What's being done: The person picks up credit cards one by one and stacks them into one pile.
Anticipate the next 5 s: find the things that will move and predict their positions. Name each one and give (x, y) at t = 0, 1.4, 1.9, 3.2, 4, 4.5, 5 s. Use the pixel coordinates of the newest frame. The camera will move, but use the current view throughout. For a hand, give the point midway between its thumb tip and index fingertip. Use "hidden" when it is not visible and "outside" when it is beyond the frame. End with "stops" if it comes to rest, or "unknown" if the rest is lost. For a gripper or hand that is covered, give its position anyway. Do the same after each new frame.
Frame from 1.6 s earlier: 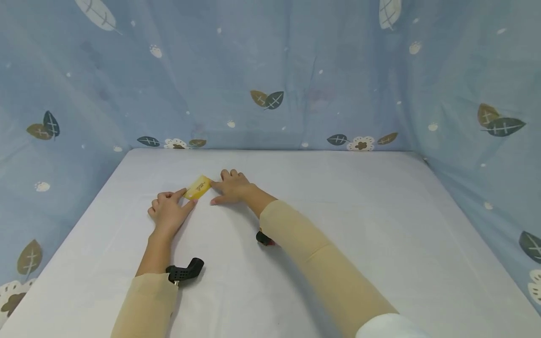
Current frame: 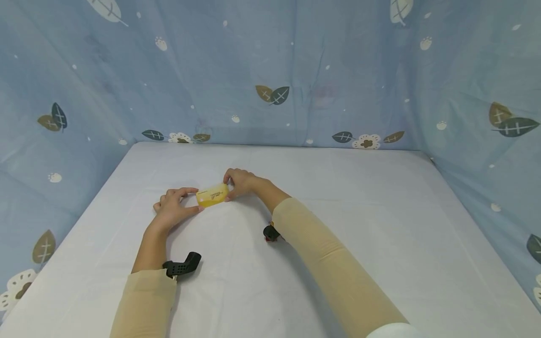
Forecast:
yellow credit card: (212, 195) (214, 193) (216, 193) (250, 202) (271, 209) (283, 218) (285, 223)
left hand: (194, 200) (200, 198) (202, 196) (234, 206) (254, 214) (267, 221) (270, 226)
right hand: (221, 192) (221, 191) (224, 190) (260, 205) (283, 213) (295, 222) (297, 228)

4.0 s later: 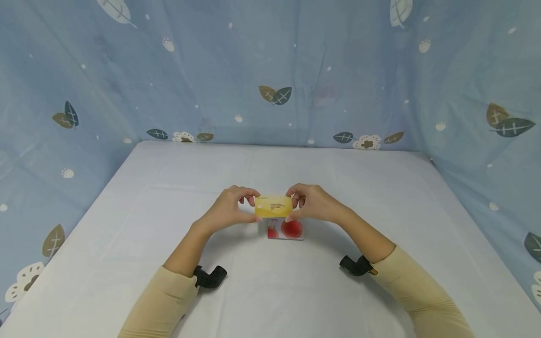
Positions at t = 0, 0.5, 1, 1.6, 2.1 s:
yellow credit card: (274, 207) (285, 215) (287, 220) (286, 225) (286, 228)
left hand: (257, 211) (269, 217) (272, 223) (272, 228) (271, 231)
right hand: (286, 210) (297, 219) (299, 225) (297, 230) (297, 233)

